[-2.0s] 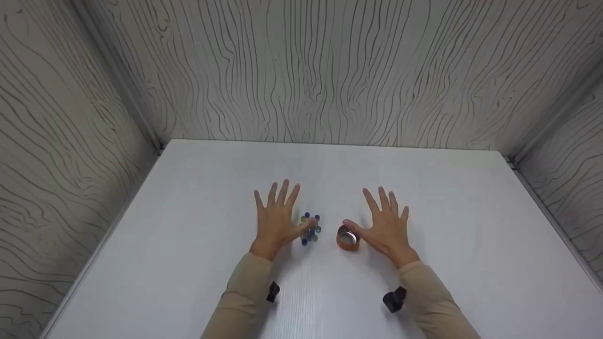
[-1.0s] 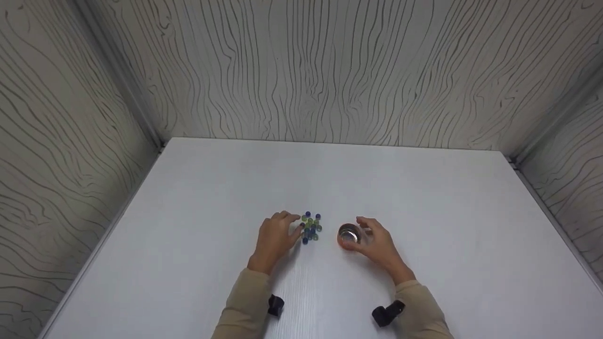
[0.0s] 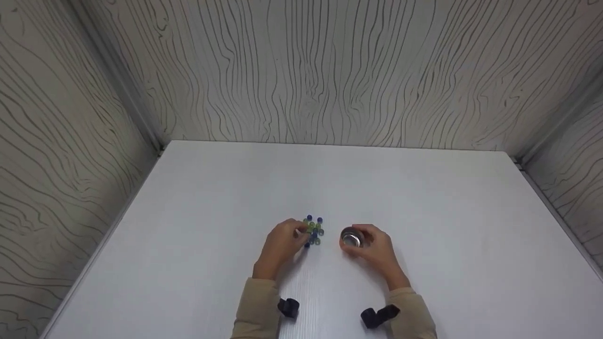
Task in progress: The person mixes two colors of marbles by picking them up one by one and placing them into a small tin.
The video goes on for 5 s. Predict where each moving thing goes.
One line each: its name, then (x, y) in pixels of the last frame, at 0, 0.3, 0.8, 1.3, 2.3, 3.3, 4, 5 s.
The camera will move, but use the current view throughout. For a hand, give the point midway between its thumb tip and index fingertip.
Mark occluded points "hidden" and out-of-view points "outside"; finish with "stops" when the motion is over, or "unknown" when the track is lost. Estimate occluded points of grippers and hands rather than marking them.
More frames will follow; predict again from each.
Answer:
dark blue marble: (307, 245) (307, 245) (307, 245) (307, 245) (306, 245) (308, 243) (323, 241) (336, 242)
left hand: (316, 241) (313, 242) (312, 252) (313, 253) (313, 254) (315, 252) (330, 249) (342, 249)

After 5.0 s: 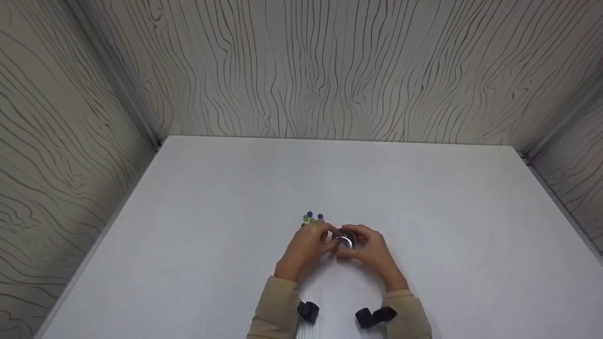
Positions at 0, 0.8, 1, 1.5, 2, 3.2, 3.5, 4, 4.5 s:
left hand: (343, 246) (328, 240) (325, 238) (313, 237) (311, 239) (304, 247) stops

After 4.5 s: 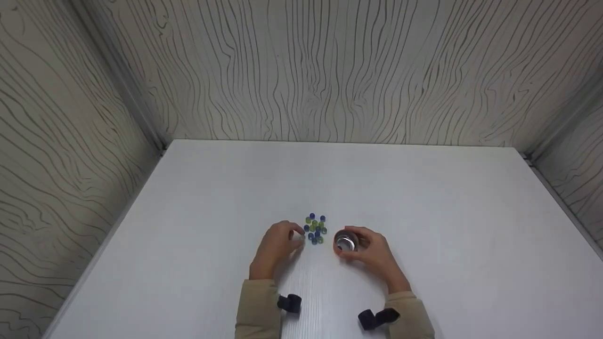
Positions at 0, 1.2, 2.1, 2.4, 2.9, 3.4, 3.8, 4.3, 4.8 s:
green marble: (320, 240) (320, 240) (328, 239) (332, 240) (336, 240) (336, 240) hidden hidden hidden
left hand: (310, 246) (323, 246) (335, 249) (339, 249) (342, 249) (342, 248) (342, 247) (339, 246) (337, 245)

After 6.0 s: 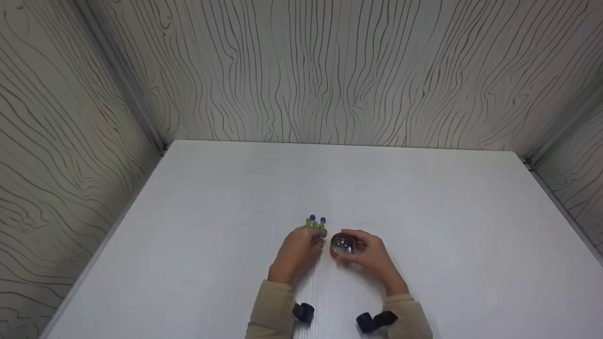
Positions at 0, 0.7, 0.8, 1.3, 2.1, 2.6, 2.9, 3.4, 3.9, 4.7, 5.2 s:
blue marble: (319, 240) (319, 240) (319, 240) (320, 240) (320, 240) (319, 240) (311, 245) (295, 255) (279, 265) stops
left hand: (331, 246) (331, 247) (331, 247) (331, 247) (331, 247) (331, 246) (331, 244) (310, 227) (253, 227) (306, 221) (351, 250)

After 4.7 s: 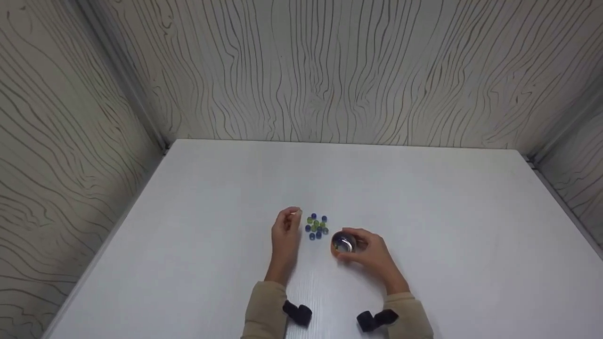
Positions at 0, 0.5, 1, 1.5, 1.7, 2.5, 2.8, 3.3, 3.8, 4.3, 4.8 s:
blue marble: (278, 263) (278, 263) (278, 263) (278, 263) (278, 263) (278, 263) hidden hidden hidden hidden (264, 252)
left hand: (307, 219) (352, 248) (342, 243) (319, 231) (302, 236) (260, 266) (249, 276) (242, 273) (243, 270) (261, 262) (270, 255)

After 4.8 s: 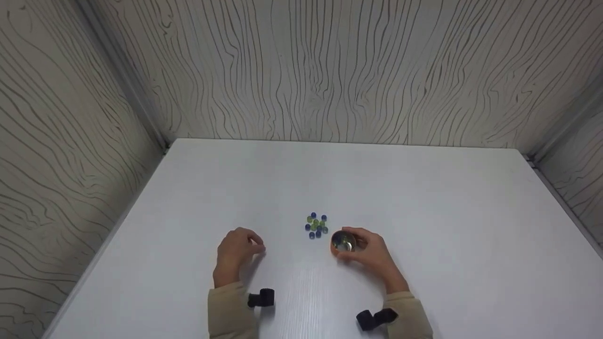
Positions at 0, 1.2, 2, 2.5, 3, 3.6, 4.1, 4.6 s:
blue marble: (263, 251) (275, 244) (294, 238) (303, 236) (311, 238) (324, 236) (331, 238) (336, 240)
left hand: (270, 254) (288, 247) (306, 247) (315, 248) (323, 250) (335, 246) (343, 247) (346, 250)

